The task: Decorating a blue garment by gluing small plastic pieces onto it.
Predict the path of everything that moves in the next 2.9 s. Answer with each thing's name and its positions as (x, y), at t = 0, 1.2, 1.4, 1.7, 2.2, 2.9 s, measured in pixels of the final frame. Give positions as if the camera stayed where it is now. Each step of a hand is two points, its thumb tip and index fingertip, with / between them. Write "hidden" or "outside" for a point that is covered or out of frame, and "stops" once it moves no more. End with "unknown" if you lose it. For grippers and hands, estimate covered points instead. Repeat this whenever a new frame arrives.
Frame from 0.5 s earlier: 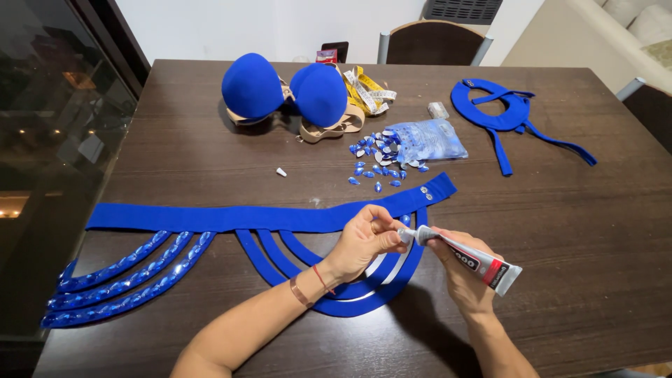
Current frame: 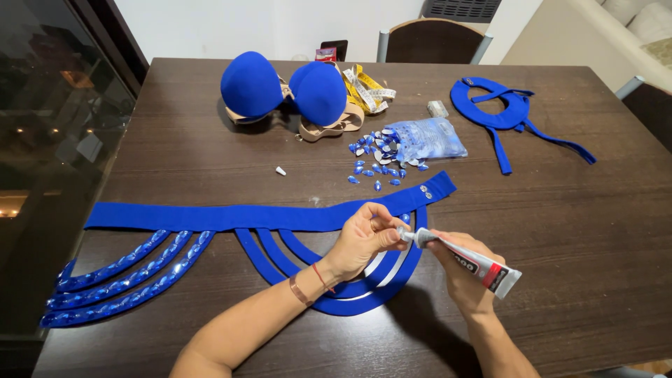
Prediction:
silver glue tube with red and black label: (472, 261) (477, 262) (479, 261) (476, 249) (455, 260) hidden
right hand: (433, 244)/(435, 241) (438, 241)/(438, 238) (435, 243)/(436, 238) (441, 246)/(446, 239) (456, 278)/(454, 247) (406, 260)/(408, 222)

